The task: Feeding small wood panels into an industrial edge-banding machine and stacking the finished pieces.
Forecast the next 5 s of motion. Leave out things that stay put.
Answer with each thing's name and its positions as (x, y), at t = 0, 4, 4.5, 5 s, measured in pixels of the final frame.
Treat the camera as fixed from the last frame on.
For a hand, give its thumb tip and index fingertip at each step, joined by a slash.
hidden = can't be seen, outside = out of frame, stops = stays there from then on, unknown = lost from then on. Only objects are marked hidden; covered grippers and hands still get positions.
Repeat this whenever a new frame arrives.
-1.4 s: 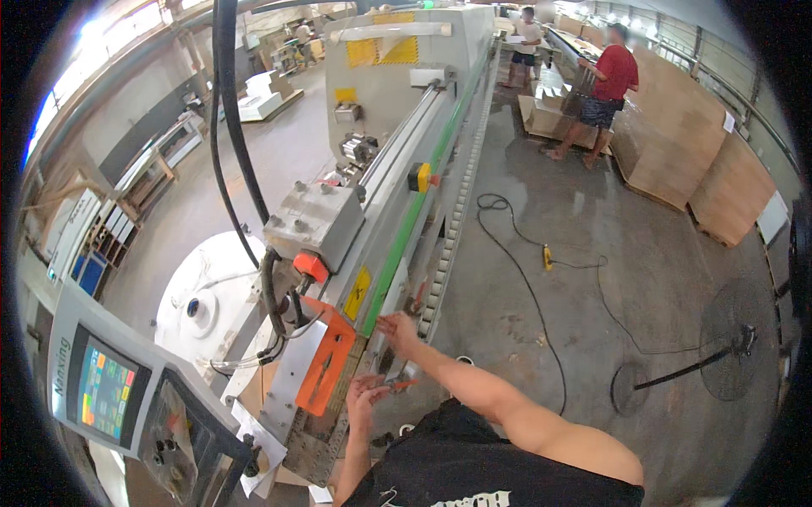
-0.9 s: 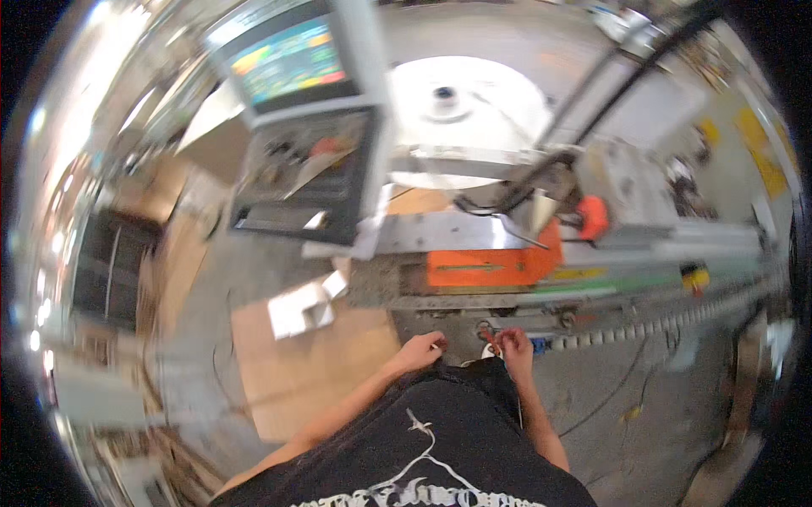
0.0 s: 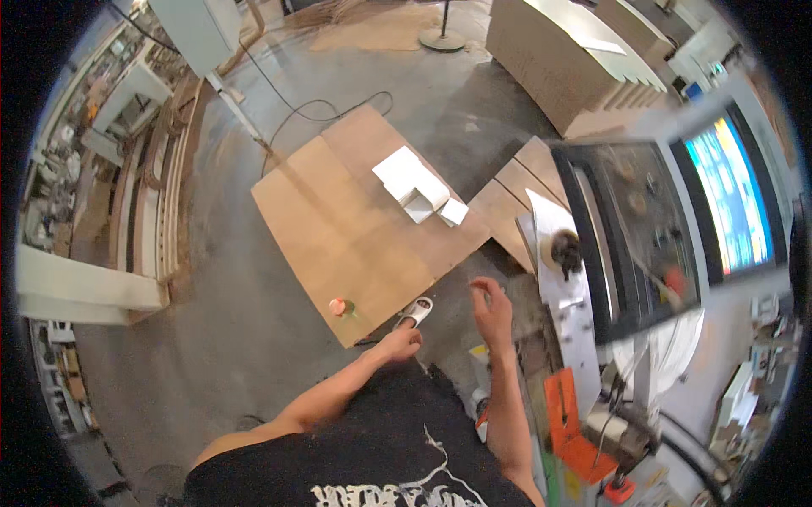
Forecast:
stack of small white panels: (402, 188) (402, 194) (401, 197) (394, 223)
left hand: (417, 345)/(419, 341) (407, 196)/(401, 201) (403, 202)/(400, 205) (387, 242)/(396, 241)

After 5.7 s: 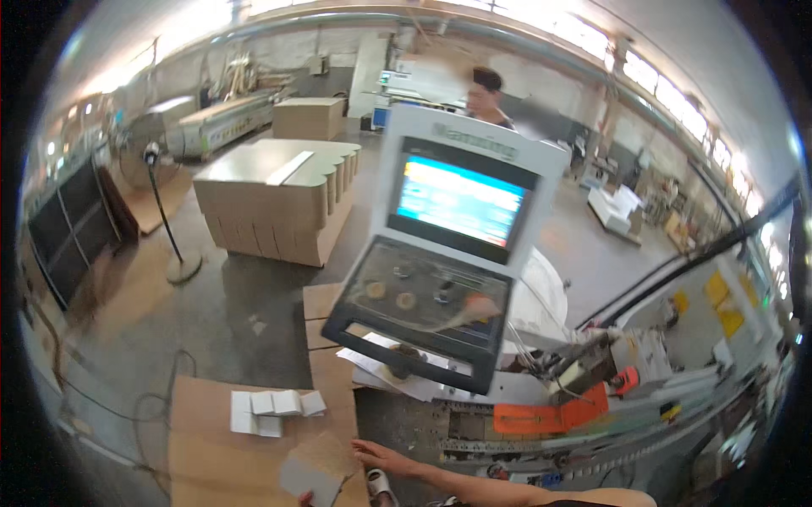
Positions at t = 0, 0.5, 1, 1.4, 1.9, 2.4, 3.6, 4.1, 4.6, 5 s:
stack of small white panels: (317, 472) (429, 474) (427, 419) (431, 417) (431, 404) (423, 408) stops
small white square panel: hidden hidden hidden hidden hidden (430, 414) (483, 422) (499, 430) (537, 433) (590, 434)
left hand: (306, 489)/(315, 472) (414, 483)/(410, 475) (418, 411)/(414, 413) (419, 404)/(419, 409) (401, 399)/(401, 394) (406, 439)/(401, 421) (467, 462)/(462, 443) (466, 462)/(480, 445) (514, 460)/(527, 441) (530, 467)/(538, 460)
right hand: (360, 454)/(354, 444) (466, 468)/(453, 453) (460, 418)/(440, 418) (454, 415)/(441, 414) (463, 413)/(464, 405) (455, 447)/(458, 433) (486, 447)/(486, 439) (499, 450)/(502, 444) (543, 451)/(546, 448) (571, 445)/(573, 442)

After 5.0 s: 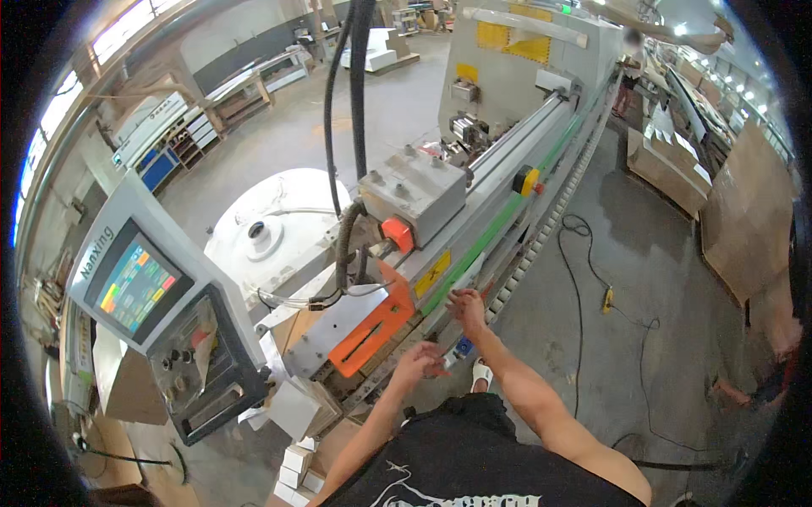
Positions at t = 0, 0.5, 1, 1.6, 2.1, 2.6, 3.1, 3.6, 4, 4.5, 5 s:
small white square panel: hidden hidden hidden hidden (289, 403) (291, 400) (375, 400) (354, 382) (364, 368) (403, 333) (468, 281)
left hand: (433, 361)/(437, 346) (391, 440)/(393, 432) (410, 434)/(405, 430) (309, 455)/(311, 458) (303, 402)/(273, 408) (297, 401)/(264, 403) (391, 397)/(353, 386) (366, 399)/(344, 394) (365, 398)/(357, 385) (392, 374)/(385, 353) (416, 361)/(416, 347)
right hand: (460, 298)/(460, 294) (471, 340)/(469, 331) (464, 338)/(463, 334) (465, 341)/(462, 337) (465, 341)/(464, 338) (462, 343)/(462, 340) (458, 344)/(456, 341) (391, 407)/(384, 406) (388, 381)/(381, 375) (422, 347)/(421, 340) (460, 303)/(458, 297)

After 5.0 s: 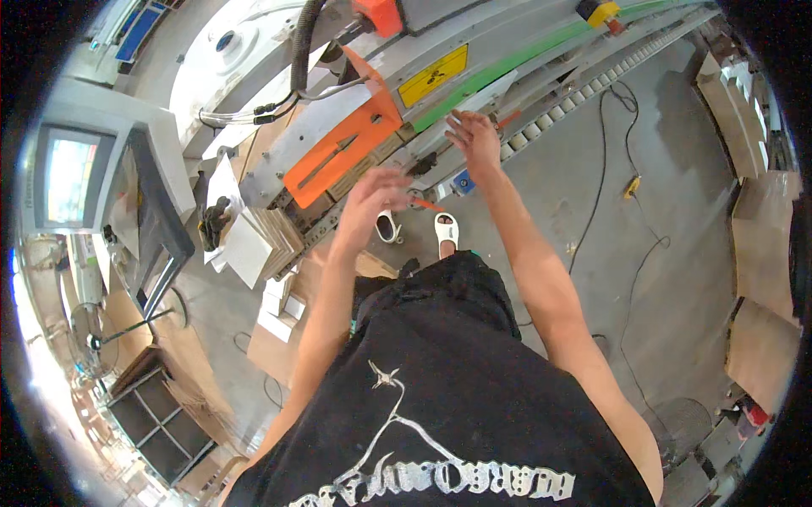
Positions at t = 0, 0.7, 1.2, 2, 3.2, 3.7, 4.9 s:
small white square panel: hidden (242, 241) (242, 250) (331, 211) (382, 154) (483, 97) hidden
left hand: (391, 194)/(395, 172) (259, 240)/(227, 259) (272, 256)/(231, 256) (339, 218)/(309, 210) (360, 206)/(357, 179) (395, 202)/(398, 190) (289, 252)/(244, 248)
right hand: (467, 124)/(465, 115) (476, 161)/(472, 149) (473, 159)/(471, 149) (362, 251)/(355, 246) (402, 183)/(399, 171) (474, 127)/(472, 119) (455, 174)/(454, 169)

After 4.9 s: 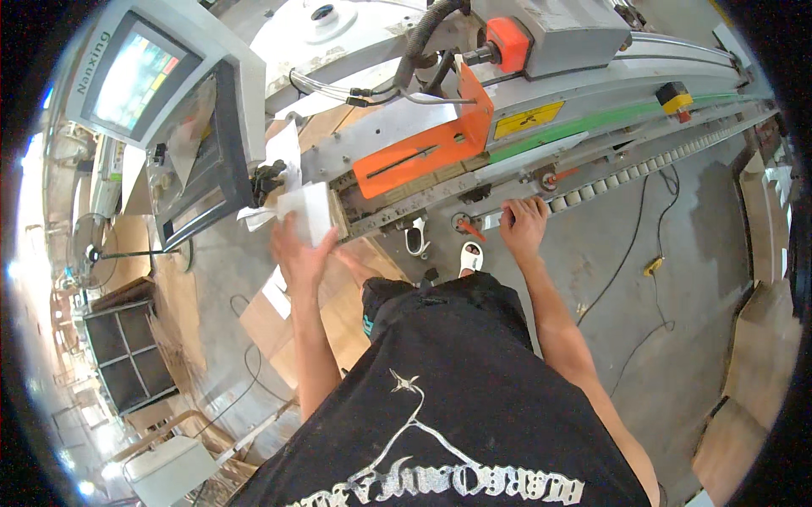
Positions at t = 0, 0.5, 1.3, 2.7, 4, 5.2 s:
small white square panel: (304, 213) (379, 203) (393, 195) hidden hidden hidden
small white square panel: hidden hidden hidden hidden (371, 244) (385, 202)
left hand: (335, 235)/(291, 216) (401, 216)/(364, 199) (366, 223)/(365, 205) (379, 228)/(379, 221) (381, 273)/(356, 242) (373, 223)/(361, 211)
right hand: (508, 211)/(509, 206) (491, 208)/(491, 203) (412, 216)/(405, 205) (522, 201)/(523, 197) (516, 208)/(515, 202) (390, 233)/(381, 226)

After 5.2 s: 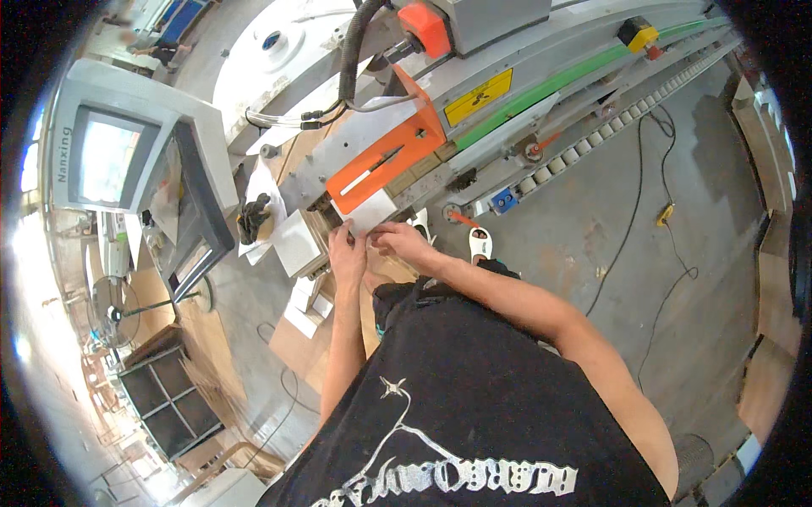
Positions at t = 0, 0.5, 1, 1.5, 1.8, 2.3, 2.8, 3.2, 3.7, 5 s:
small white square panel: (369, 210) (380, 196) (434, 160) (527, 117) (527, 117) hidden hidden hidden hidden hidden
small white square panel: hidden hidden hidden hidden hidden (292, 236) (288, 239) (376, 246) (372, 211) (435, 160)
left hand: (364, 233)/(350, 223) (360, 225)/(360, 213) (412, 208)/(417, 187) (427, 219)/(430, 211) (306, 240)/(300, 236) (318, 245)/(280, 245) (314, 251)/(270, 241) (394, 271)/(355, 239) (382, 227)/(351, 214) (418, 210)/(424, 190)
right hand: (381, 239)/(372, 234) (387, 220)/(376, 213) (446, 184)/(446, 173) (506, 146)/(504, 138) (497, 185)/(494, 179) (488, 194)/(488, 188) (490, 191)/(489, 188) (474, 193)/(472, 191) (401, 254)/(393, 251) (456, 184)/(457, 172)

